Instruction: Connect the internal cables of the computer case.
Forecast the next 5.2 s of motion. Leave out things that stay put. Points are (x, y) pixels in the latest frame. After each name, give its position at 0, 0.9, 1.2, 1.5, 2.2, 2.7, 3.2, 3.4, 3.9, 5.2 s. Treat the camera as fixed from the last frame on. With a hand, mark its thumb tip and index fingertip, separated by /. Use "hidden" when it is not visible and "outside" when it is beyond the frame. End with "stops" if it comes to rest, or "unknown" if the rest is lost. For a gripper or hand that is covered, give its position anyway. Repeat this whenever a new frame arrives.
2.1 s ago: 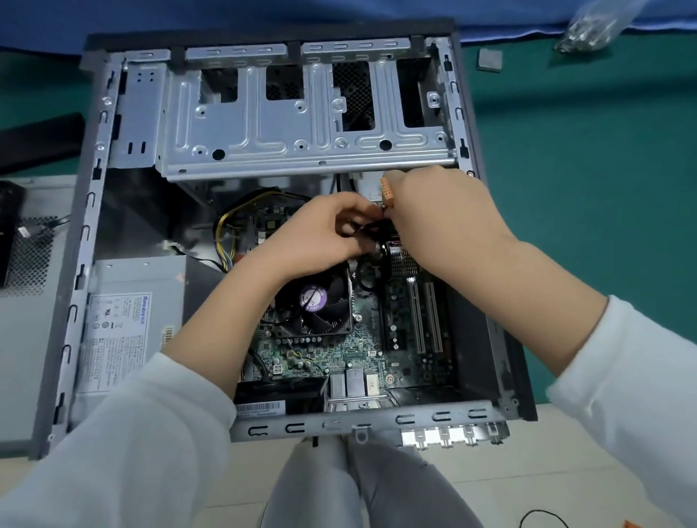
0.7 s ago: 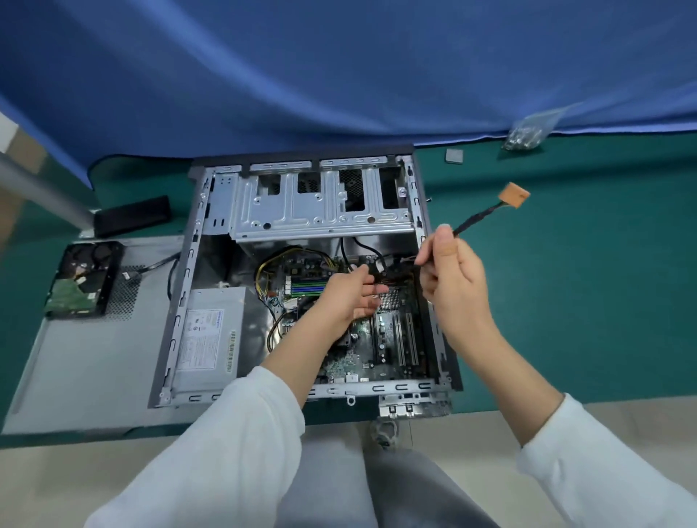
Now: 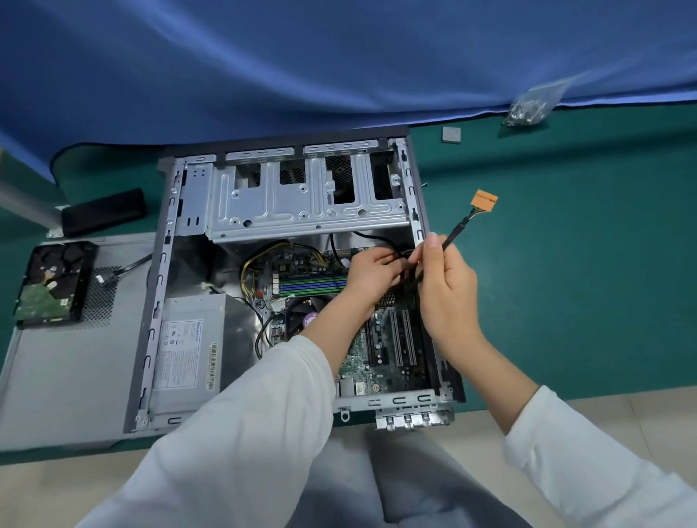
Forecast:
black cable with orange connector: (446, 241) (440, 244) (443, 245) (441, 246) (441, 247) (441, 248) (378, 234) (341, 244) (300, 263) (416, 253)
left hand: (401, 266)/(392, 252) (404, 264)/(404, 268) (398, 252)/(394, 263) (397, 253)/(402, 260) (404, 258)/(410, 250) (394, 259)/(396, 264) (352, 226)/(374, 233) (325, 252)/(330, 233) (291, 260)/(299, 270) (236, 283)/(228, 310)
right hand: (431, 235)/(412, 264) (427, 236)/(405, 266) (430, 233)/(401, 258) (430, 234)/(407, 263) (427, 238)/(403, 267) (428, 238)/(407, 266) (367, 243)/(358, 246) (339, 247)/(327, 264) (300, 269)/(277, 248) (409, 335)/(408, 335)

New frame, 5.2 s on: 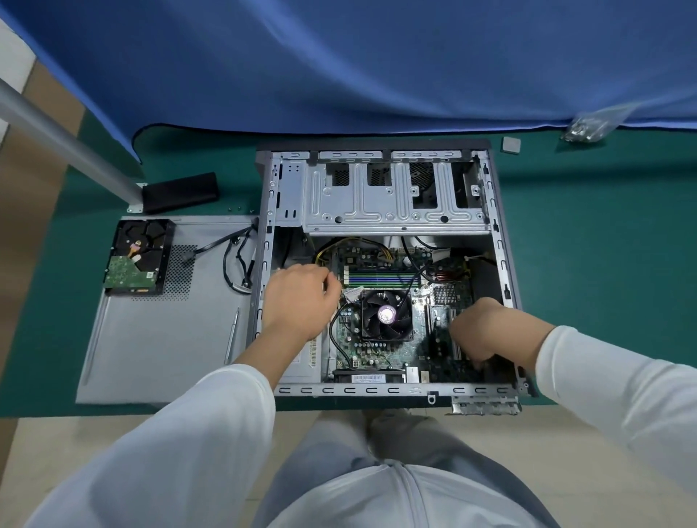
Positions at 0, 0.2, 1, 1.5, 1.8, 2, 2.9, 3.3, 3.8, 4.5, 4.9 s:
black cable with orange connector: (487, 260) (488, 261) (491, 264) (496, 273) (497, 275) stops

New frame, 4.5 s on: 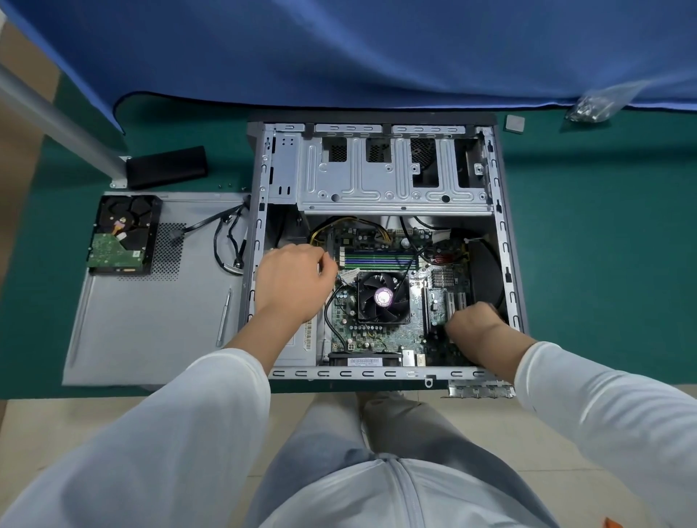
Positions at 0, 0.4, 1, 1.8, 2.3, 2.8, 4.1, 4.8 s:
right hand: (469, 329)/(464, 326) (470, 328)/(465, 324) (466, 325)/(462, 321) (468, 327)/(459, 321) (471, 331)/(463, 325) (444, 319)/(456, 321) (475, 325)/(478, 335) (473, 323)/(475, 334)

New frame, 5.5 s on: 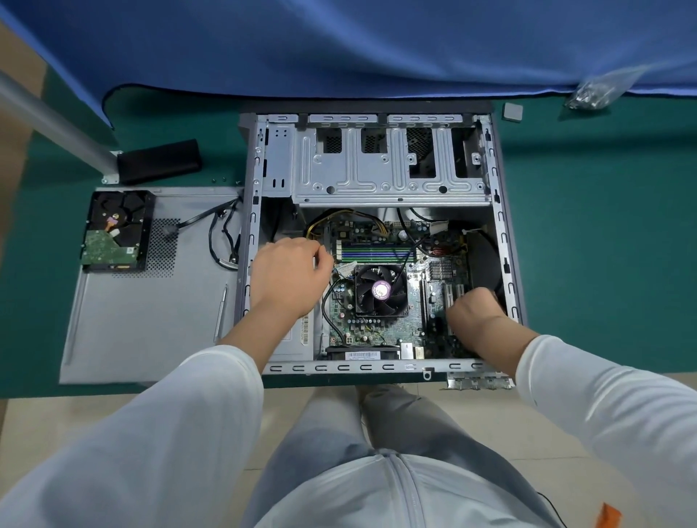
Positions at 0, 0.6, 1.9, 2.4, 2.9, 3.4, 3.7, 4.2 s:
right hand: (473, 311)/(476, 324) (475, 313)/(478, 326) (474, 320)/(473, 325) (474, 316)/(475, 329) (470, 318)/(471, 322) (470, 318)/(469, 317) (472, 315)/(468, 321) (465, 311)/(461, 317)

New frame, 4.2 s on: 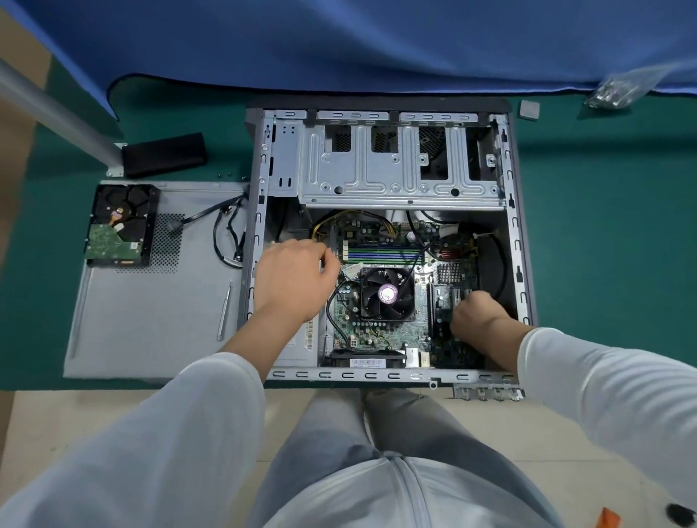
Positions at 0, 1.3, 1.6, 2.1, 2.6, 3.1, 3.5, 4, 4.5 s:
black data cable: hidden hidden hidden hidden (415, 263) (415, 263) (415, 263) (423, 277) (431, 290)
right hand: (473, 318)/(469, 323) (472, 318)/(468, 327) (471, 317)/(469, 325) (473, 319)/(469, 326) (469, 316)/(464, 323) (472, 311)/(463, 319) (473, 316)/(469, 309) (432, 274)/(421, 234) (469, 286)/(462, 283)

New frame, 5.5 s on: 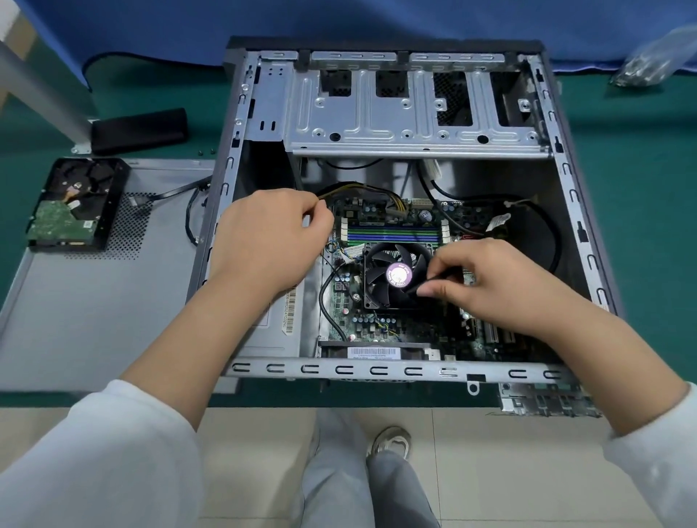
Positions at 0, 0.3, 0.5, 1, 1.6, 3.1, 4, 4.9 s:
yellow and black power cable with white connector: (357, 185) (357, 185) (357, 185) (357, 185) (357, 185) (368, 206) (343, 270) (346, 268)
black data cable: (423, 286) (403, 301) (393, 275) (382, 281) hidden hidden hidden hidden
thin cable with small green connector: hidden hidden hidden hidden hidden hidden (369, 218) (344, 208)
left hand: (318, 196)/(312, 223) (328, 210)/(337, 226) (323, 226)/(344, 228) (336, 229)/(345, 245) (331, 214)/(355, 228) (351, 215)/(356, 190) (327, 206)/(315, 222) (313, 201)/(306, 223)
right hand: (413, 291)/(431, 290) (402, 305)/(399, 308) (404, 270)/(406, 282) (438, 252)/(433, 252) (457, 223)/(463, 200) (393, 226)/(379, 221) (369, 209)/(370, 213) (348, 208)/(339, 207)

